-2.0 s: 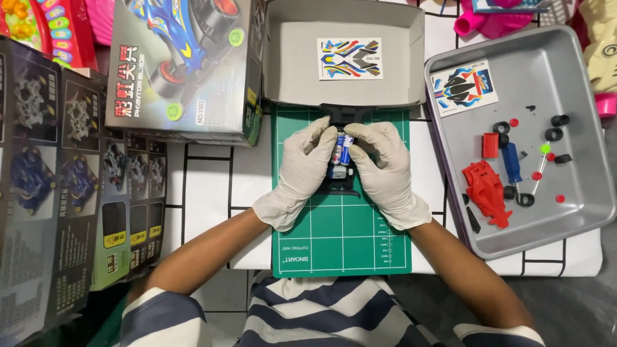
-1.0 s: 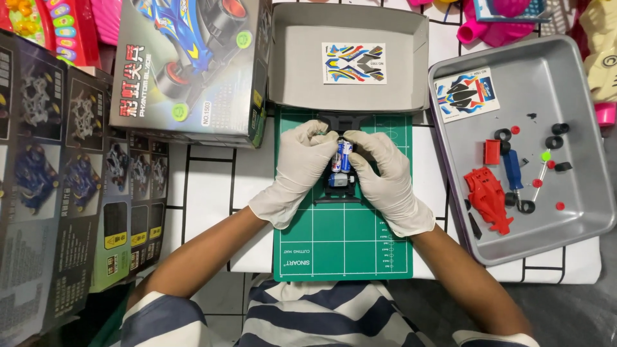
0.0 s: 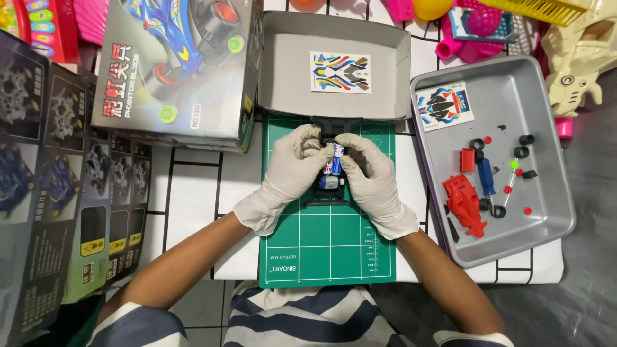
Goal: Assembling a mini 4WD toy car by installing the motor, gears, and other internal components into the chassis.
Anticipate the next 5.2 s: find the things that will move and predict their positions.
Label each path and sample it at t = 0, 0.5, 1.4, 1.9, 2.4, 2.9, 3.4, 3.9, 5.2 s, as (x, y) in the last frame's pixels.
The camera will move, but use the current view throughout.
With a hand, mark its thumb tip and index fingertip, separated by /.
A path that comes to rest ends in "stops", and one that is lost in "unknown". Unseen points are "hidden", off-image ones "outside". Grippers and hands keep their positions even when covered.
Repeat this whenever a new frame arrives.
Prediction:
left hand: (334, 148)/(327, 135) (327, 165)/(336, 136) (321, 139)/(324, 138) (325, 141)/(328, 138) (321, 145)/(324, 136) (318, 149)/(323, 125) (328, 168)/(337, 120) (332, 170)/(336, 127) (316, 140)/(317, 132)
right hand: (341, 153)/(341, 137) (343, 153)/(345, 137) (344, 156)/(342, 141) (338, 161)/(339, 143) (338, 158)/(338, 145) (335, 161)/(338, 135) (338, 161)/(352, 127) (336, 161)/(348, 129) (326, 165)/(331, 137)

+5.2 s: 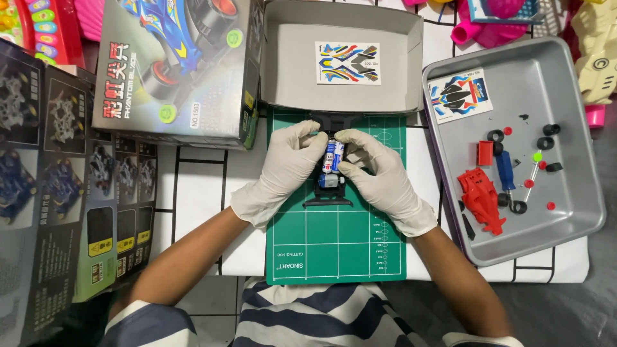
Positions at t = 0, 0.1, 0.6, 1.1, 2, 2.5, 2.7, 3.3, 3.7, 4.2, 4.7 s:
right hand: (333, 162)/(338, 132) (334, 160)/(338, 132) (333, 162)/(338, 132) (334, 163)/(345, 126) (333, 162)/(338, 134) (330, 162)/(337, 133) (330, 163)/(337, 134) (345, 161)/(358, 129) (332, 163)/(338, 142) (334, 163)/(327, 137) (333, 165)/(336, 156)

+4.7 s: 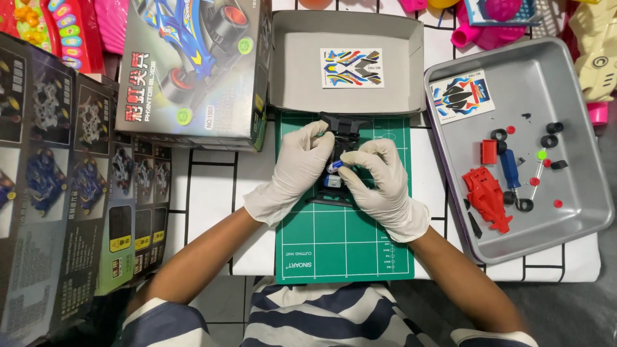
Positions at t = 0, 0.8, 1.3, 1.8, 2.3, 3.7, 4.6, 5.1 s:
pair of blue and white batteries: (335, 167) (341, 165) (487, 149) (461, 156) (457, 153) stops
flat black plastic plate: (474, 225) (474, 225) (474, 225) (474, 225) (474, 225) (474, 225) (474, 225) (497, 216)
left hand: (328, 138)/(331, 128) (326, 136)/(329, 128) (324, 136)/(330, 126) (327, 140)/(325, 149) (329, 140)/(336, 127) (319, 139)/(323, 129) stops
right hand: (341, 164)/(344, 155) (348, 167)/(351, 161) (509, 146)/(515, 137) (468, 151)/(455, 140) (366, 160)/(360, 149) (438, 179)/(434, 173) (534, 215)/(537, 197) (490, 224)/(499, 208)

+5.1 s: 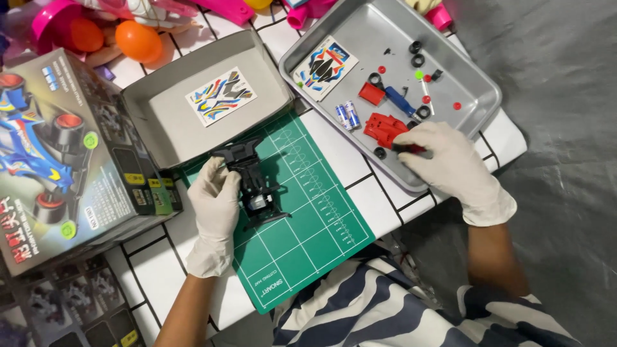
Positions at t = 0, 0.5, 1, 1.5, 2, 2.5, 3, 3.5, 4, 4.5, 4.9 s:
flat black plastic plate: (407, 148) (413, 165) stops
left hand: (235, 177)/(225, 157) (235, 173)/(230, 162) (234, 175)/(228, 163) (234, 176)/(228, 165) (235, 172)/(235, 168) (242, 169)/(242, 155) (241, 168)/(241, 157) (242, 168)/(238, 157) (240, 164)/(237, 153) (239, 168)/(236, 157) (245, 171)/(239, 159)
right hand: (398, 160)/(396, 143) (416, 141)/(407, 127) (414, 97)/(402, 90) (389, 55)/(381, 49) (380, 44)/(379, 51) (246, 159)/(239, 158) (245, 155)/(241, 156) (242, 160)/(241, 162) (250, 152)/(251, 136) (248, 160)/(252, 121) (243, 163)/(244, 125)

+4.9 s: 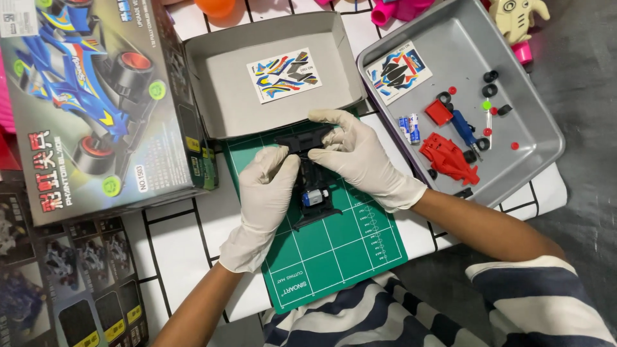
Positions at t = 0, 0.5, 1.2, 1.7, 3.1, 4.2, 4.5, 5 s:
flat black plastic plate: (463, 194) (463, 194) (463, 194) (461, 198) (349, 176) (352, 168) (359, 164) (327, 154)
left hand: (290, 161)/(287, 148) (291, 165)/(289, 149) (291, 162)/(289, 161) (282, 154)/(284, 180) (285, 156)/(288, 180) (288, 159)/(295, 162) (287, 158)/(297, 161) (290, 160)/(298, 147)
right hand: (305, 155)/(314, 116) (321, 154)/(328, 111) (493, 128)/(489, 132) (472, 198)/(450, 192) (370, 171)/(359, 166) (360, 176)/(349, 165) (366, 166)/(355, 159) (329, 162)/(320, 143)

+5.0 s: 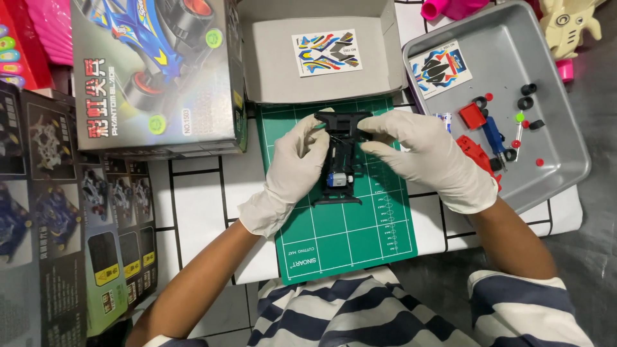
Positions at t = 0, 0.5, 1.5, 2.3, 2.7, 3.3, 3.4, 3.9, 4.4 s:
black toy car chassis with motor: (340, 159) (341, 161) (339, 161) (337, 162) (338, 166) (338, 173) (338, 171) (342, 156) (352, 155)
flat black plastic plate: (362, 135) (354, 132) (338, 125) hidden hidden hidden hidden hidden hidden
left hand: (322, 137)/(332, 125) (325, 143)/(327, 129) (328, 132)/(332, 123) (319, 137)/(317, 130) (325, 142)/(326, 133) (332, 144)/(335, 144) (333, 142)/(337, 143) (329, 135)/(327, 126) (348, 151)/(350, 143)
right hand: (363, 144)/(358, 123) (358, 134)/(351, 125) (356, 132)/(347, 117) (364, 134)/(362, 122) (358, 146)/(353, 144) (345, 150)/(349, 151) (346, 147)/(349, 150) (351, 140)/(353, 132) (357, 151)/(359, 135)

